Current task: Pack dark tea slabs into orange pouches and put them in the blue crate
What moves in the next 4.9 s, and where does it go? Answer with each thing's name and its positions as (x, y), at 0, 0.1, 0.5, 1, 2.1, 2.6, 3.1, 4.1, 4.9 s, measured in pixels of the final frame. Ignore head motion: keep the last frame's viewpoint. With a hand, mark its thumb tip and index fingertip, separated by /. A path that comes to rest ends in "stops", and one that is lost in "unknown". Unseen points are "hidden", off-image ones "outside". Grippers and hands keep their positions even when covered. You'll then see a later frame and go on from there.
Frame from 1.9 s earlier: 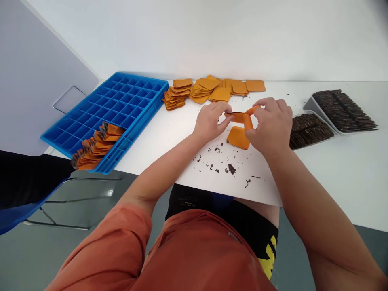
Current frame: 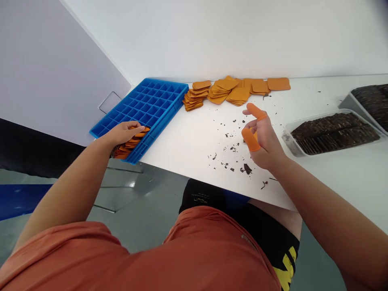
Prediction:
orange pouch: (140, 129) (140, 128) (143, 127) hidden (148, 121) stops
orange pouch: (227, 83) (227, 83) (227, 83) (227, 83) (227, 83) (225, 88) (250, 111) (249, 130) (247, 125)
left hand: (149, 126)/(143, 135) (151, 125)/(142, 135) (154, 127)/(144, 130) (156, 122)/(147, 131) (235, 104)/(221, 90) (227, 88)/(224, 95) (244, 107)/(238, 114) (251, 129)/(252, 123) (260, 130)/(252, 124)
right hand: (241, 133)/(245, 110) (241, 133)/(244, 111) (237, 140)/(241, 110) (231, 145)/(232, 114) (241, 129)/(249, 101) (236, 134)/(246, 105) (254, 116)/(259, 108) (249, 135)/(254, 126) (307, 127)/(329, 108)

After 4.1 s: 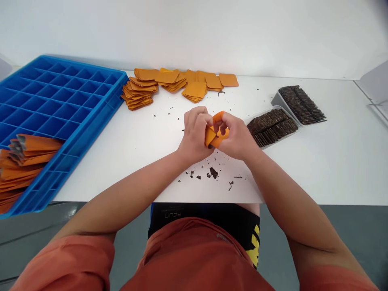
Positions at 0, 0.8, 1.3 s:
orange pouch: (210, 136) (208, 130) (207, 128)
left hand: (212, 133)/(212, 128) (220, 133)/(212, 127) (218, 132)/(210, 122)
right hand: (211, 140)/(214, 130) (255, 125)/(269, 108) (252, 118)/(263, 118)

